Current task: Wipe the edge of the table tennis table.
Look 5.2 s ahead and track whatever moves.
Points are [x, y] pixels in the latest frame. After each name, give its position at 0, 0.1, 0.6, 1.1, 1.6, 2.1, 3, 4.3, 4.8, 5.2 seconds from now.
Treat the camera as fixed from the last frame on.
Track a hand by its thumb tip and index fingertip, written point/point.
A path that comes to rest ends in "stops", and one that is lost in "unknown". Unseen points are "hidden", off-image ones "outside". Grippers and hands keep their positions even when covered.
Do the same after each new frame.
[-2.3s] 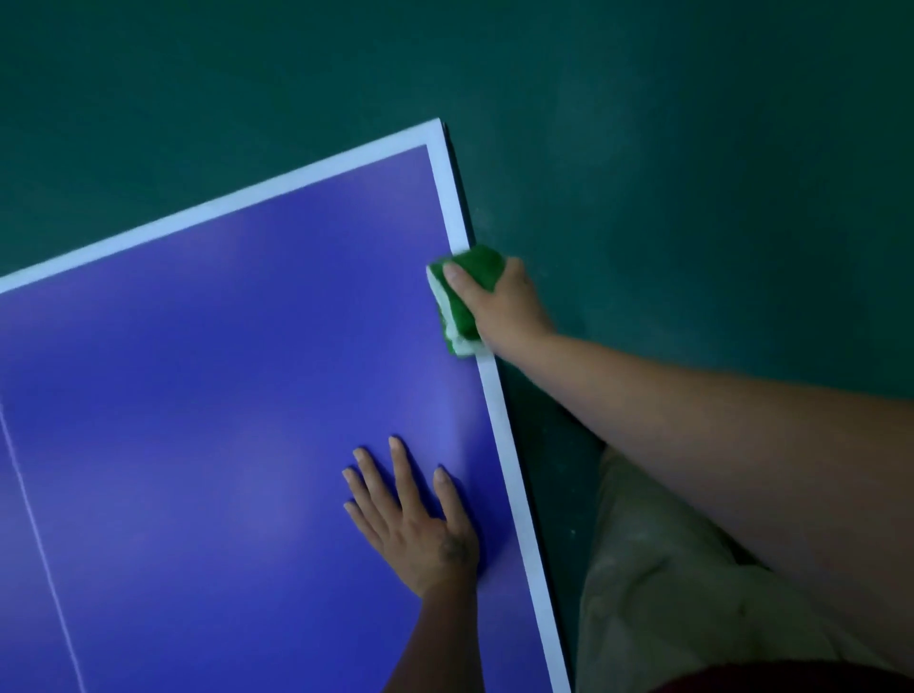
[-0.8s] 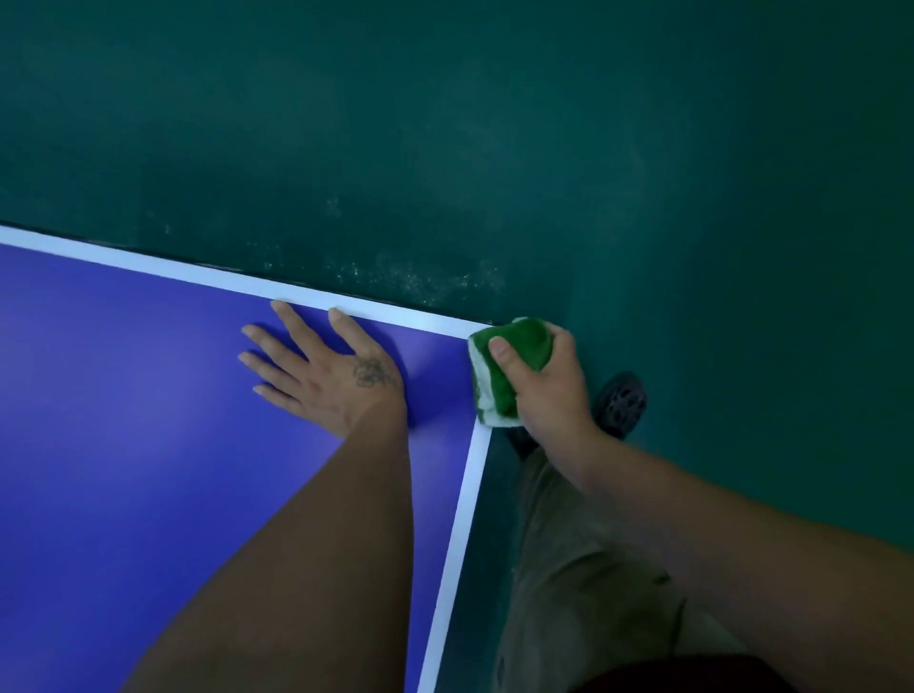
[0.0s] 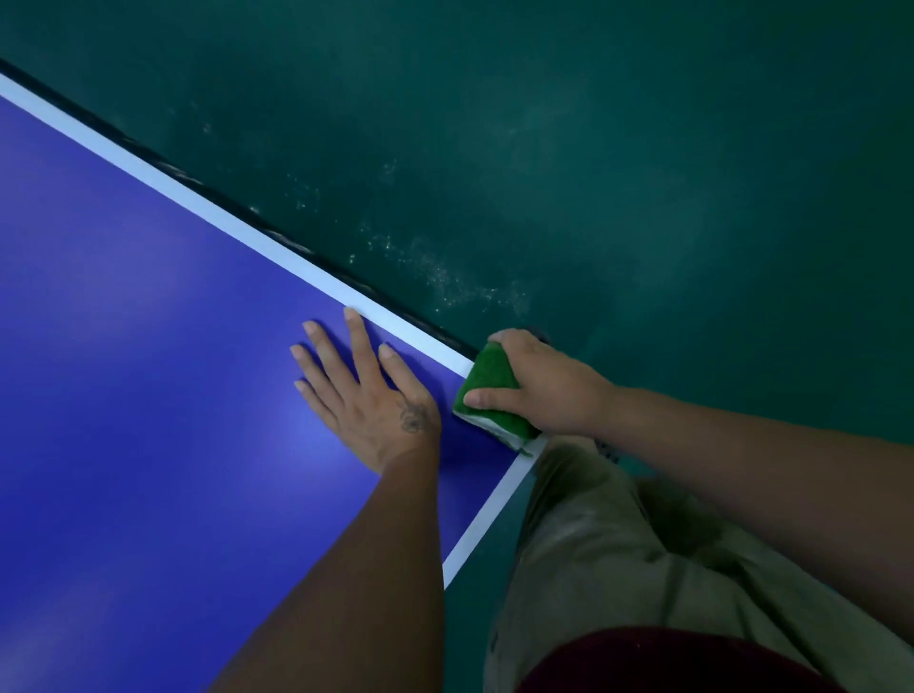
folded green and white rag: [496, 396] [497, 397] [471, 382] [465, 375] [380, 328] [445, 359] [378, 324] [147, 186] [264, 252] [172, 199]
left hand: [371, 355]/[336, 323] [373, 355]/[339, 323] [201, 295]/[149, 319] [200, 297]/[149, 325] [202, 292]/[150, 323] [203, 295]/[152, 324] [204, 301]/[153, 324] [206, 325]/[157, 326] outside outside
right hand: [464, 397]/[491, 342] [468, 400]/[495, 340] [434, 382]/[471, 334] [435, 380]/[461, 324] [345, 320]/[386, 282] [416, 356]/[440, 311] [338, 308]/[383, 281] [78, 161]/[158, 151] [224, 243]/[267, 211] [118, 182]/[187, 169]

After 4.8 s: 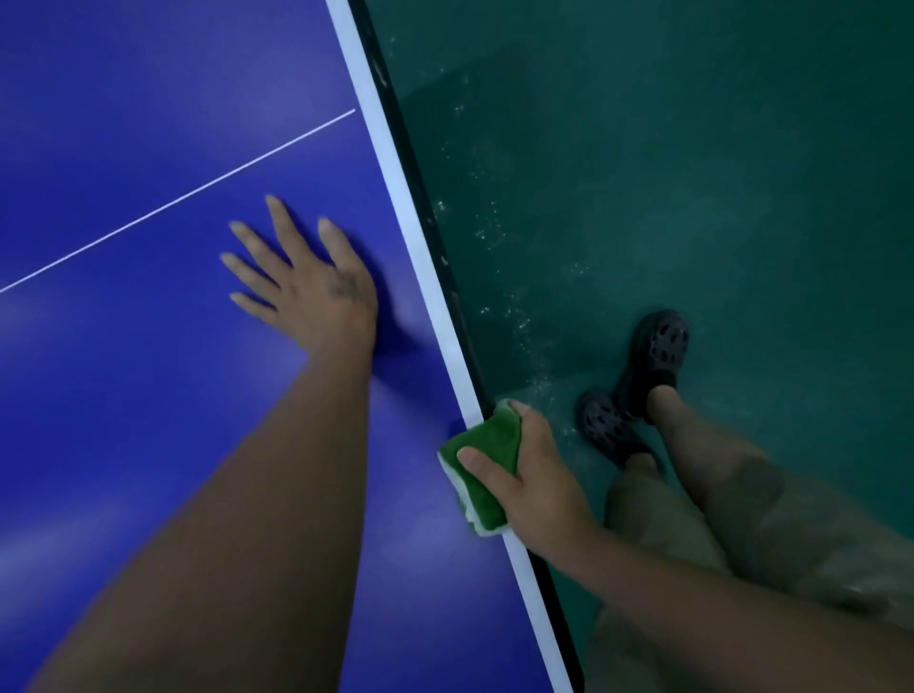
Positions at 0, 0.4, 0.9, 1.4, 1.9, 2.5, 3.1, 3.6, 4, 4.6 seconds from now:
folded green and white rag: [483, 466] [448, 370] [442, 323] [394, 201] [420, 269] [388, 181] outside [366, 104] outside outside
left hand: [320, 228]/[264, 207] [302, 150]/[248, 133] [301, 151]/[248, 132] [291, 161]/[249, 138] [288, 164]/[251, 139] [287, 165]/[250, 139] [288, 174]/[251, 146] outside outside outside
right hand: [463, 448]/[504, 401] [424, 343]/[470, 317] [420, 297]/[462, 268] [368, 142]/[423, 157] [399, 228]/[449, 225] [359, 133]/[422, 136] outside [337, 58]/[395, 72] outside outside

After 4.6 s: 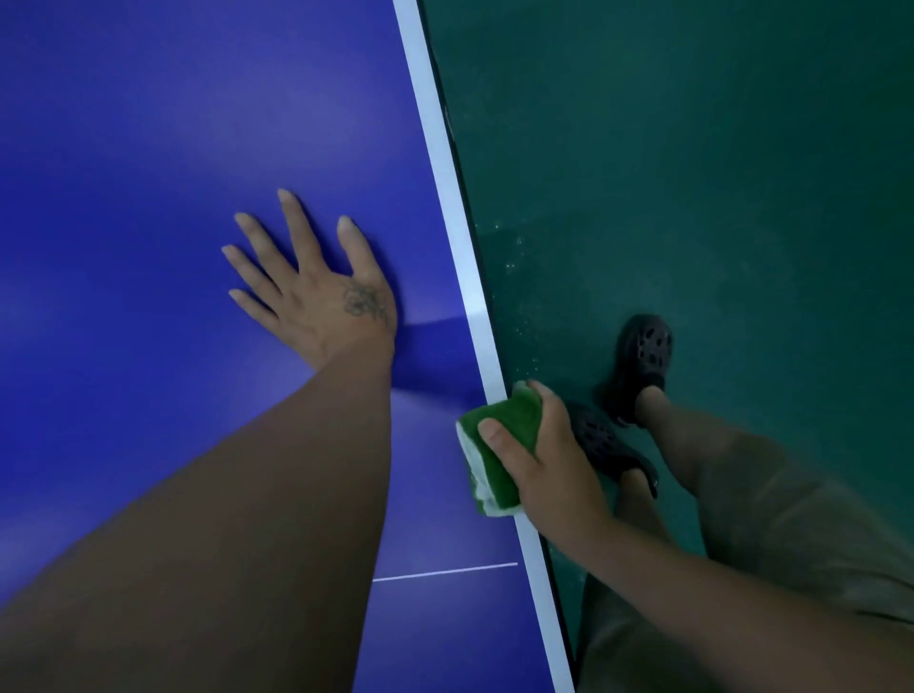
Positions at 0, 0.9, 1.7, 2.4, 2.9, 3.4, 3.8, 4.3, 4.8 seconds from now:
folded green and white rag: [498, 450] [485, 355] [412, 76] outside [391, 10] outside outside outside outside
left hand: [337, 229]/[273, 204] [307, 21]/outside outside outside [290, 9]/outside [287, 13]/outside [290, 20]/outside outside outside
right hand: [485, 426]/[519, 382] [463, 333]/[497, 297] outside/[442, 55] outside outside outside outside outside outside

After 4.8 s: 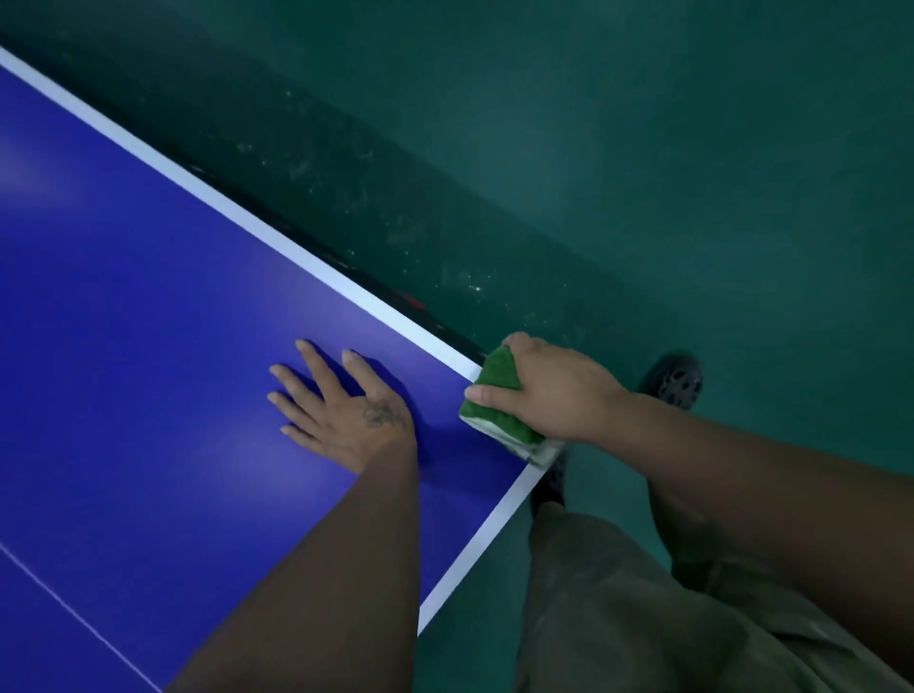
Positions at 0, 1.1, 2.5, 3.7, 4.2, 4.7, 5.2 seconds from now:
folded green and white rag: [503, 404] [424, 353] [376, 322] [156, 170] [194, 195] [92, 123] [74, 116]
left hand: [341, 361]/[295, 353] [338, 362]/[298, 353] [117, 196]/[82, 215] [118, 230]/[91, 229] [120, 237]/[90, 227] [125, 237]/[92, 226] [124, 235]/[102, 234]
right hand: [466, 386]/[506, 354] [375, 359]/[420, 286] [334, 322]/[384, 275] [88, 148]/[171, 141] [146, 195]/[209, 174] [31, 114]/[98, 103] [2, 100]/[89, 98]

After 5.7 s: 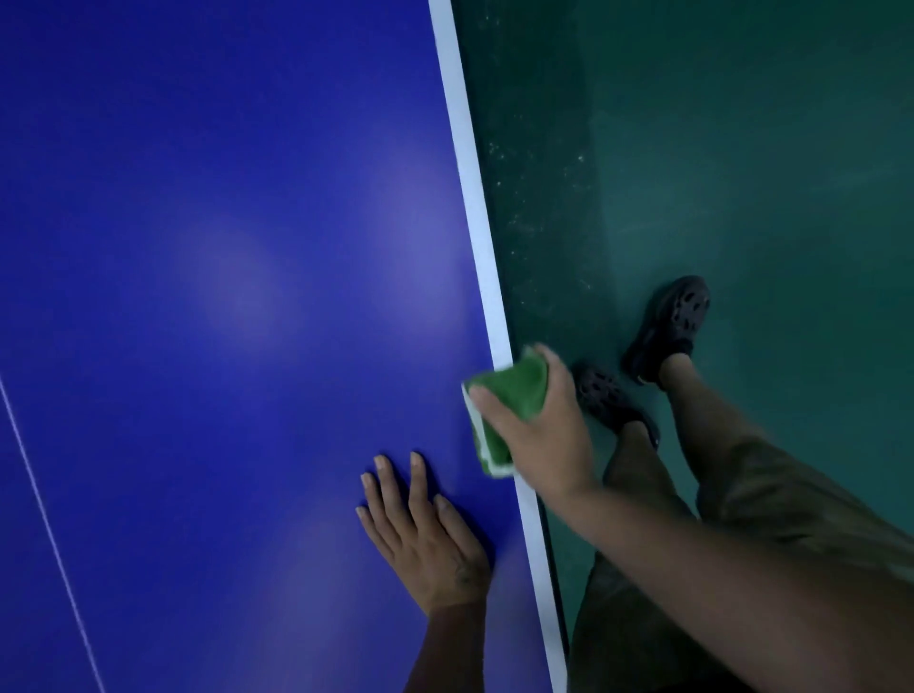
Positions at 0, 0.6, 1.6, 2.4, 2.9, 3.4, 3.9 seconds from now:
folded green and white rag: [504, 412] [461, 225] [430, 54] outside outside outside outside
left hand: [430, 500]/[408, 459] [311, 69]/[254, 59] [314, 85]/[260, 67] outside outside stops
right hand: [470, 389]/[528, 346] [428, 172]/[497, 173] outside/[473, 11] outside outside outside outside

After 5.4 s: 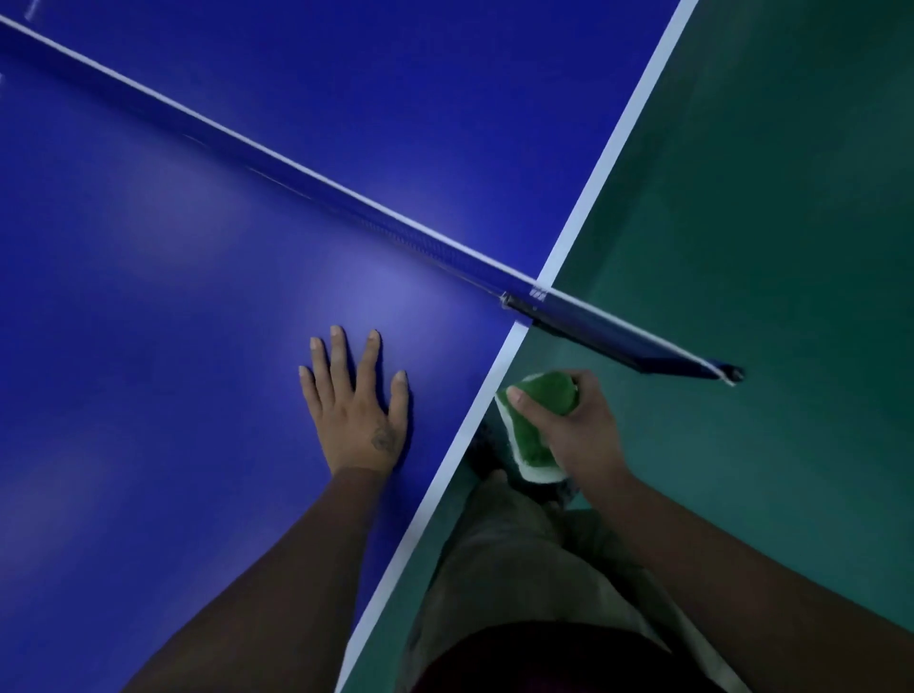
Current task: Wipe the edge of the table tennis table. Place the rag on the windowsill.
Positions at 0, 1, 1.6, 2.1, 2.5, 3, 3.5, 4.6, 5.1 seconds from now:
folded green and white rag: [537, 423] [664, 480] outside outside outside outside outside outside outside
left hand: [392, 371]/[362, 336] [545, 617]/[506, 597] outside outside outside outside outside outside outside
right hand: [508, 392]/[546, 382] [634, 511]/[604, 431] outside outside outside outside outside outside outside

